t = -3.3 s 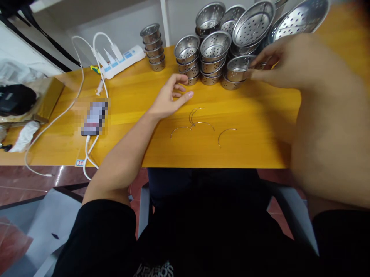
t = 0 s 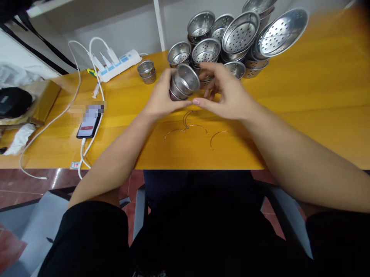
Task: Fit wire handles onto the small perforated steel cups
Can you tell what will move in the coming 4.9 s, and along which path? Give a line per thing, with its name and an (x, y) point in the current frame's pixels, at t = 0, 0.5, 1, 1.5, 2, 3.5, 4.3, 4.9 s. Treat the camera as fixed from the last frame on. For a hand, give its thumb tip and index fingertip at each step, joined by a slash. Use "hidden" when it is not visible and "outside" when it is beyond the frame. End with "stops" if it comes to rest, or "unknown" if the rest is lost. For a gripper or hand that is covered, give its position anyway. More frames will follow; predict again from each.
small perforated steel cup: (187, 80) (202, 92) (208, 100) (203, 95) stops
small perforated steel cup: (180, 88) (183, 93) (159, 85) (154, 78) (180, 107) (175, 92) stops
small perforated steel cup: (175, 94) (175, 98) (158, 94) (158, 96) (149, 94) stops
curved wire handle: (217, 134) (217, 134) (217, 134) (217, 134) (204, 129) hidden (228, 132) (228, 132)
curved wire handle: (186, 115) (186, 115) (186, 115) (186, 115) (186, 115) (186, 115) (186, 115) (196, 123)
curved wire handle: (188, 116) (188, 116) (188, 116) (188, 116) (188, 116) (188, 116) (188, 116) (196, 124)
curved wire handle: (197, 125) (197, 125) (197, 125) (197, 125) (197, 125) (191, 118) (196, 119) (199, 123)
left hand: (192, 102)/(180, 74) (195, 111)/(188, 85) (167, 97)/(159, 80) (167, 87)/(153, 68) (189, 122)/(186, 105) (187, 106)/(179, 81) (183, 109)/(176, 82) (182, 111)/(177, 84)
right hand: (187, 103)/(190, 68) (192, 103)/(188, 80) (203, 109)/(195, 89) (210, 102)/(205, 98) (205, 130)/(205, 125) (193, 115)/(196, 113) (197, 106)/(193, 106) (205, 122)/(204, 124)

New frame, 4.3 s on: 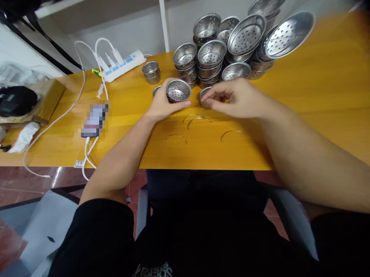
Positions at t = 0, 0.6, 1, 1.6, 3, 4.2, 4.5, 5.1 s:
small perforated steel cup: (179, 92) (179, 93) (178, 88) (177, 90) (191, 98) (188, 99) (190, 99) (188, 95)
curved wire handle: (190, 115) (199, 123) (197, 118) (196, 114) (202, 90) (198, 96) (196, 98) (201, 90)
curved wire handle: (194, 118) (200, 124) (195, 120) (193, 118) stops
left hand: (187, 109)/(180, 83) (186, 112)/(181, 84) (181, 106)/(178, 78) (184, 109)/(177, 81) (198, 118)/(191, 87) (195, 115)/(193, 91) (195, 116)/(193, 91) (193, 110)/(188, 83)
right hand: (202, 106)/(197, 106) (208, 122)/(207, 124) (204, 120)/(202, 117) (199, 114)/(196, 118) (198, 92)/(193, 94) (197, 108)/(200, 104) (194, 106)/(201, 100) (195, 96)/(196, 90)

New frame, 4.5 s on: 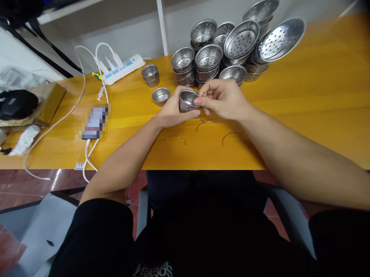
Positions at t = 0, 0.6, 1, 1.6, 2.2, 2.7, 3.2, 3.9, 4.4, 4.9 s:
small perforated steel cup: (206, 97) (206, 97) (206, 97) (206, 97) (206, 97) (206, 97) (206, 97) (206, 97) (206, 98) (191, 102)
small perforated steel cup: (188, 101) (186, 97) (185, 97) (187, 98) (197, 85) (238, 63) (233, 71) (233, 71) (236, 68) (236, 68)
curved wire handle: (195, 100) (199, 92) (198, 92) (194, 97) (207, 83) (249, 60) hidden hidden hidden hidden
left hand: (194, 117)/(192, 93) (192, 112)/(187, 86) (191, 113)/(186, 85) (195, 113)/(189, 86) (188, 109)/(185, 81) (172, 88)/(167, 69) (173, 88)/(169, 77) (177, 87)/(170, 79) (174, 89)/(162, 78) (174, 99)/(162, 78)
right hand: (192, 108)/(199, 102) (193, 98)/(195, 92) (193, 103)/(192, 93) (187, 117)/(190, 107) (200, 99)/(203, 88) (233, 74)/(246, 65) (232, 90)/(242, 78) (237, 70)/(236, 69) (209, 111)/(204, 108) (203, 108)/(198, 103)

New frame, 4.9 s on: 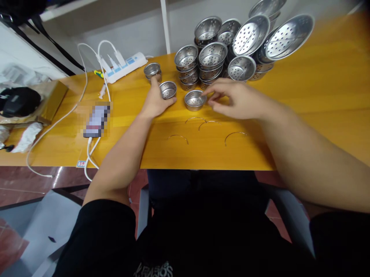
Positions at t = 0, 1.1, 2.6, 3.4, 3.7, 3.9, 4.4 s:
small perforated steel cup: (168, 91) (172, 92) (189, 87) (188, 84) (189, 90) (186, 88) (189, 89)
curved wire handle: (234, 133) hidden (216, 82) (217, 76) (217, 76) (217, 76) (214, 77)
left hand: (176, 97)/(164, 76) (183, 98)/(169, 79) (192, 104)/(181, 75) (195, 100)/(184, 69) (195, 106)/(187, 75) (194, 101)/(184, 74) (196, 101)/(189, 72)
right hand: (206, 107)/(201, 102) (213, 124)/(213, 123) (204, 82)/(204, 84) (213, 78)/(208, 78) (212, 79)/(209, 77) (208, 81)/(208, 77) (205, 81)/(205, 79)

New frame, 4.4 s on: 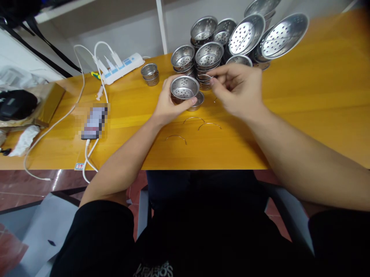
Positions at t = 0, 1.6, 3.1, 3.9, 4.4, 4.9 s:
small perforated steel cup: (184, 90) (189, 97) (185, 93) (187, 92) (222, 37) (212, 45)
curved wire handle: (210, 77) (199, 97) (194, 91) (198, 94) (229, 22) (219, 28)
left hand: (194, 101)/(186, 72) (198, 109)/(194, 86) (195, 103)/(186, 81) (200, 102)/(188, 79) (196, 103)/(185, 80) (194, 101)/(188, 85)
right hand: (201, 81)/(202, 80) (198, 104)/(199, 96) (191, 103)/(190, 93) (191, 111)/(193, 99) (214, 61)/(218, 59) (208, 64)/(210, 55)

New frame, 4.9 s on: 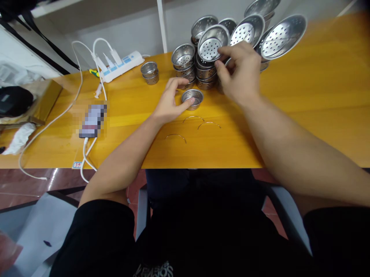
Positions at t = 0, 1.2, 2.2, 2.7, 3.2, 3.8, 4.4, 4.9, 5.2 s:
small perforated steel cup: (192, 99) (192, 99) (192, 99) (184, 96) (184, 96) (183, 91) (189, 96) stops
curved wire handle: (220, 27) (220, 36) (221, 33) stops
curved wire handle: (193, 116) (193, 116) (193, 116) (193, 116) (197, 121) (199, 101) (200, 88) stops
left hand: (193, 100)/(188, 84) (195, 108)/(190, 90) (194, 111)/(191, 84) (187, 107)/(182, 83) (189, 106)/(184, 84) (194, 99)/(181, 74) (197, 104)/(191, 86) (199, 106)/(191, 85) (200, 107)/(191, 84)
right hand: (209, 63)/(210, 54) (209, 63)/(212, 55) (218, 62)/(221, 42) (204, 128)/(196, 119) (205, 121)/(205, 121) (201, 107)/(202, 105) (191, 87)/(190, 89) stops

